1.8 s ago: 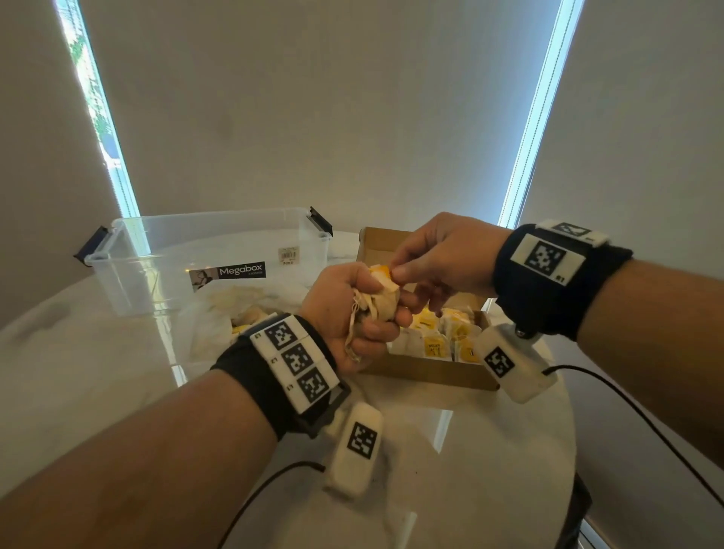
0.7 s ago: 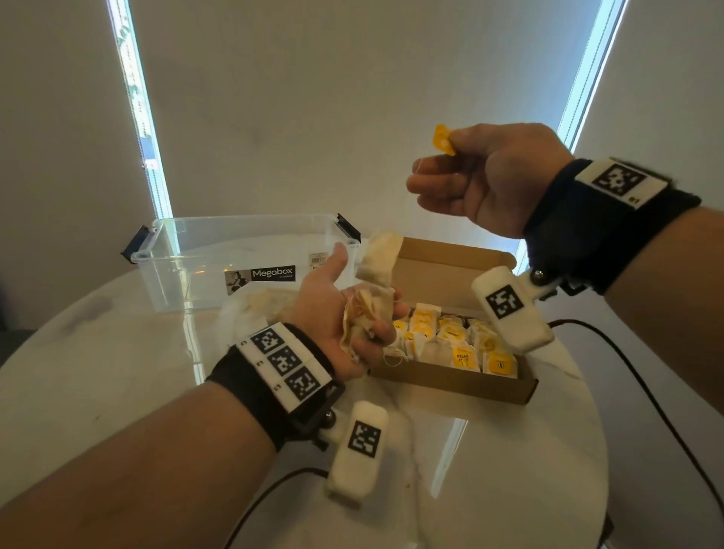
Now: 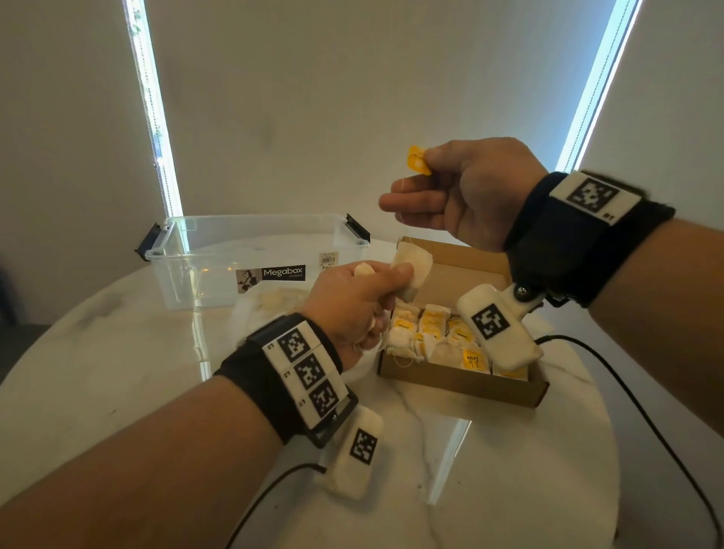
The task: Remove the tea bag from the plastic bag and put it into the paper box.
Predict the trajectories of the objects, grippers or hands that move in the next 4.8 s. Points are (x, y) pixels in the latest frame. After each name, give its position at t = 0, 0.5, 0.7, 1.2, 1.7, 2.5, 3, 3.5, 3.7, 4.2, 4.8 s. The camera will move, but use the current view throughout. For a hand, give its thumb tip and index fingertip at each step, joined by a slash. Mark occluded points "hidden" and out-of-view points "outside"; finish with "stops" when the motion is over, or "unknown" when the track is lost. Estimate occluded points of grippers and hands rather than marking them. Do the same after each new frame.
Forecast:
bunch of tea bags: (371, 321) (371, 317) (369, 319) (377, 323) (386, 329) (362, 307) (382, 314) (387, 316) (385, 318) (373, 329) (368, 316)
tea bag with yellow tag: (412, 267) (399, 257) (398, 260) (403, 275) (406, 311) (408, 309) (408, 309) (408, 309) (408, 309) hidden hidden
tea bag with yellow tag: hidden hidden hidden hidden hidden hidden (385, 293) (413, 262) (415, 275) (403, 312) (407, 314)
left hand: (405, 264)/(402, 281) (388, 253)/(393, 262) (390, 253)/(393, 263) (404, 273)/(400, 281) (399, 354)/(392, 373) (349, 265)/(389, 293) (364, 243)/(409, 276) (413, 273)/(412, 272) (399, 283)/(401, 289) (385, 307)/(393, 320) (365, 288)/(393, 313)
right hand: (432, 155)/(405, 166) (408, 232)/(404, 238) (407, 239)/(404, 248) (401, 260)/(402, 261) (410, 304)/(407, 300) (386, 251)/(404, 259) (387, 279)/(391, 282) (415, 252)/(415, 250) (415, 264)/(415, 260) (407, 306)/(402, 305) (408, 278)/(420, 278)

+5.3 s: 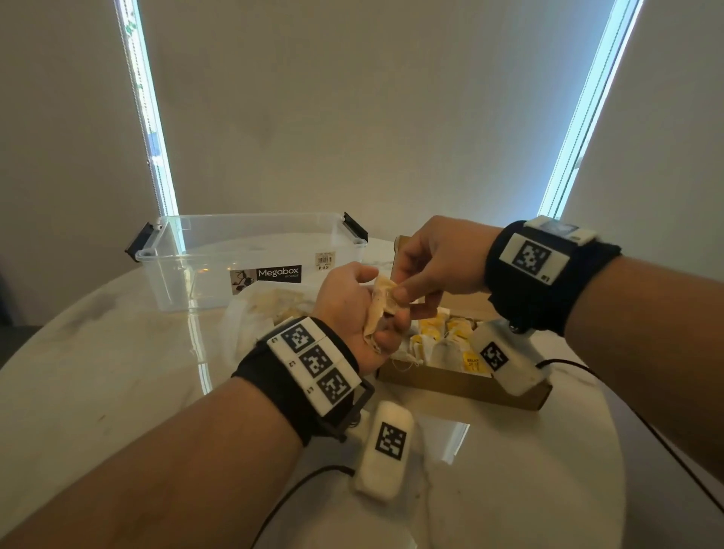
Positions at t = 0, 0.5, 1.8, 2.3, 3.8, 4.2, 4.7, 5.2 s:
bunch of tea bags: (377, 315) (373, 319) (376, 358) (374, 356) hidden hidden hidden hidden
tea bag with yellow tag: (385, 297) (377, 303) (405, 316) (398, 317) (403, 322) stops
tea bag with yellow tag: hidden hidden hidden hidden (427, 271) (447, 208) (409, 268) (404, 280)
tea bag with yellow tag: hidden hidden hidden hidden (365, 323) (332, 317) (366, 316) hidden
left hand: (376, 276)/(412, 293) (377, 290)/(392, 289) (391, 343)/(391, 360) (392, 344)/(390, 359) (395, 270)/(404, 292) (356, 257)/(371, 281) (390, 282)/(407, 281) (406, 297)/(394, 303)
right hand: (389, 294)/(395, 292) (374, 292)/(392, 291) (409, 311)/(407, 305) (395, 319)/(409, 310) (405, 266)/(407, 274) (427, 188)/(423, 202) (398, 246)/(397, 250) (394, 262)/(402, 272)

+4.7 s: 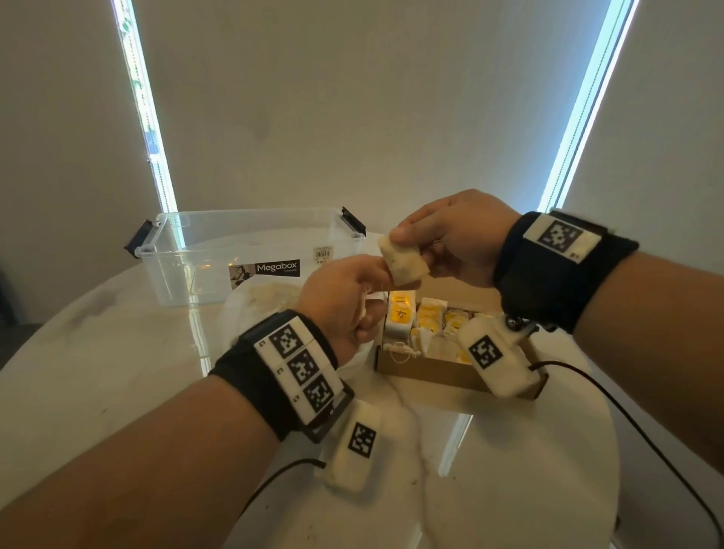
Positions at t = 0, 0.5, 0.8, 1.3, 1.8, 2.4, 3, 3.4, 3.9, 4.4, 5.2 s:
tea bag with yellow tag: (404, 260) (399, 272) (409, 310) (399, 314) hidden hidden hidden hidden hidden hidden hidden
tea bag with yellow tag: (362, 308) hidden hidden hidden (361, 307) (398, 276) (409, 305) (402, 321) (397, 319) hidden hidden
left hand: (386, 275)/(402, 273) (402, 289)/(391, 295) (383, 357)/(389, 349) (392, 329)/(386, 352) (328, 244)/(381, 272) (390, 285)/(396, 288) (379, 358)/(388, 349) (382, 363)/(390, 360) (360, 289)/(356, 290) (355, 218)/(354, 221) (316, 340)/(298, 331)
right hand: (393, 238)/(392, 243) (390, 255)/(398, 264) (400, 296)/(407, 294) (392, 316)/(404, 313) (341, 281)/(367, 303) (406, 262)/(391, 259) (411, 298)/(416, 302) (407, 319)/(414, 317) (369, 284)/(390, 283) (327, 353)/(279, 351) (337, 307)/(332, 306)

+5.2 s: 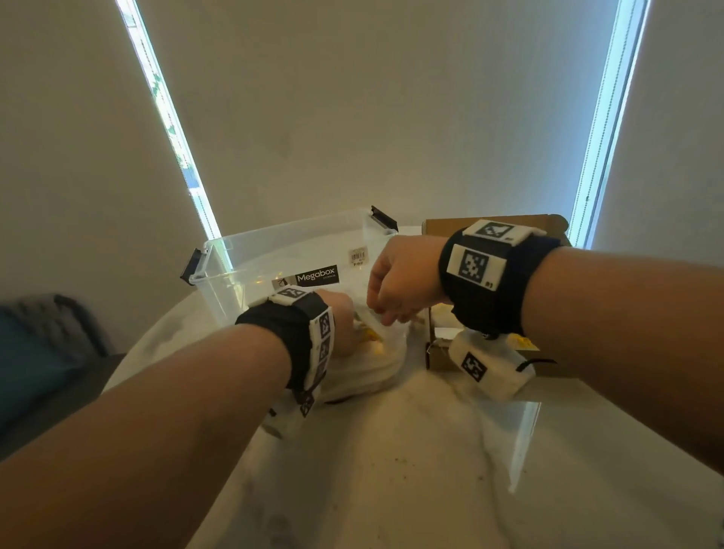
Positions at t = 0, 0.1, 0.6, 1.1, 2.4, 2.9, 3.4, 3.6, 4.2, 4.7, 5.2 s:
bunch of tea bags: hidden hidden hidden (372, 336) (342, 307) (373, 292) (420, 295) (421, 294) (403, 297) (404, 302) (392, 308)
tea bag with yellow tag: hidden hidden hidden hidden hidden hidden hidden hidden (431, 241) (423, 257) (440, 268)
left hand: (362, 341)/(344, 335) (353, 345)/(352, 329) (346, 347)/(349, 331) (355, 352)/(354, 315) (309, 300)/(305, 274) (346, 235)/(401, 238) (417, 260)/(446, 253) (417, 259)/(443, 254) (419, 231)/(433, 241) (405, 237)/(425, 254) (409, 265)/(412, 281)
right hand: (377, 307)/(372, 306) (368, 313)/(361, 308) (371, 314)/(375, 311) (387, 329)/(380, 318) (340, 291)/(331, 286) (357, 269)/(351, 269) (411, 276)/(403, 268) (413, 279)/(412, 269) (438, 220)/(435, 224) (423, 234)/(422, 236) (437, 261)/(440, 248)

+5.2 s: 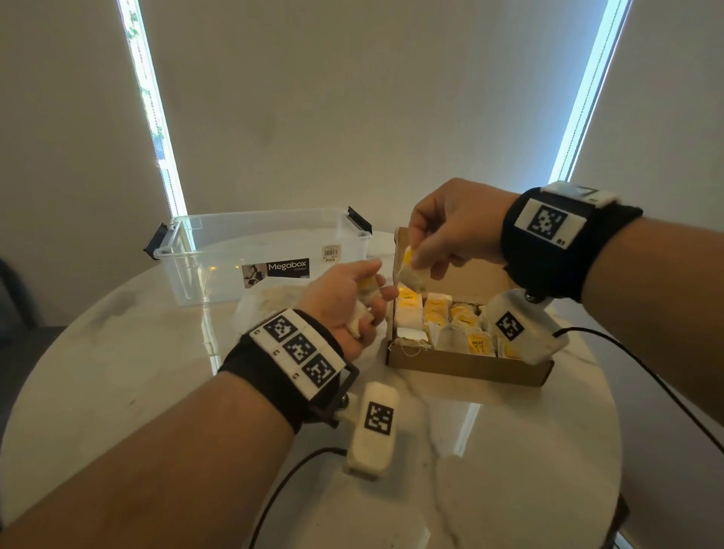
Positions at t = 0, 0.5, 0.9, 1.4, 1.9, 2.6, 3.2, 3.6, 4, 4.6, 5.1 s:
bunch of tea bags: (362, 303) (403, 314) (399, 288) (387, 286) (380, 296) (401, 286) (394, 303) (388, 315) (393, 314) hidden hidden
tea bag with yellow tag: (412, 271) (467, 322) (461, 324) (410, 320) stops
tea bag with yellow tag: hidden hidden hidden hidden (392, 268) (439, 264) (431, 298) (429, 294) hidden hidden hidden
tea bag with yellow tag: hidden hidden hidden hidden hidden hidden hidden (407, 292) (431, 271) (439, 299) (436, 305)
left hand: (382, 265)/(383, 281) (411, 344)/(406, 315) (404, 298)/(398, 305) (389, 296)/(375, 303) (387, 274)/(409, 283) (406, 268)/(414, 277) (401, 327)/(403, 347) (407, 294)/(408, 299) (420, 281)/(429, 285) (402, 337)/(404, 350) (411, 310)/(410, 327)
right hand: (409, 264)/(413, 253) (466, 321)/(459, 319) (456, 321)/(452, 319) (411, 312)/(403, 310) (406, 265)/(420, 268) (435, 258)/(440, 255) (431, 292)/(437, 288) (419, 262)/(429, 261) (422, 260)/(429, 265) (438, 292)/(433, 289) (425, 301)/(440, 290)

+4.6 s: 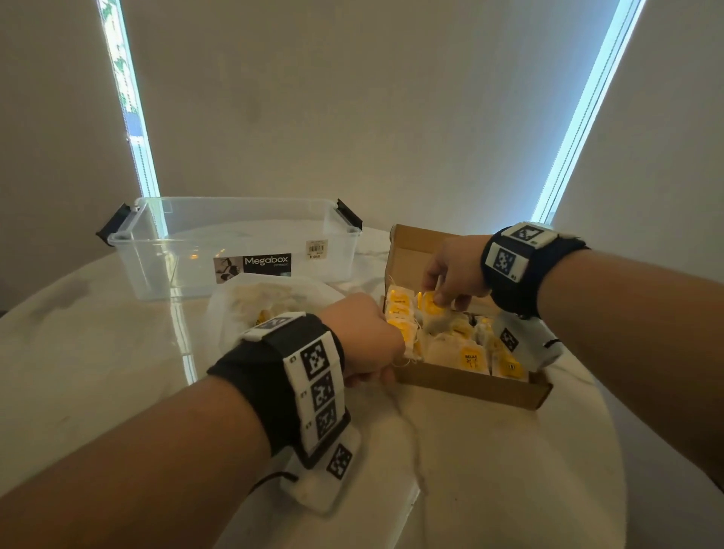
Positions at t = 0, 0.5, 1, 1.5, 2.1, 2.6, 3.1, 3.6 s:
tea bag with yellow tag: hidden hidden (377, 293) (408, 269) (430, 314) (438, 321) (430, 336) (426, 327)
left hand: (392, 351)/(393, 365) (403, 321)/(401, 339) (339, 222)/(396, 273) (406, 279)/(406, 271) (427, 284)/(392, 250) (395, 352)/(389, 341) (398, 354)/(390, 343) (299, 267)/(294, 267)
right hand: (432, 299)/(426, 296) (417, 308)/(434, 296) (375, 307)/(378, 291) (424, 268)/(418, 279) (428, 286)/(429, 282) (440, 308)/(436, 309) (421, 338)/(437, 324) (397, 281)/(412, 274)

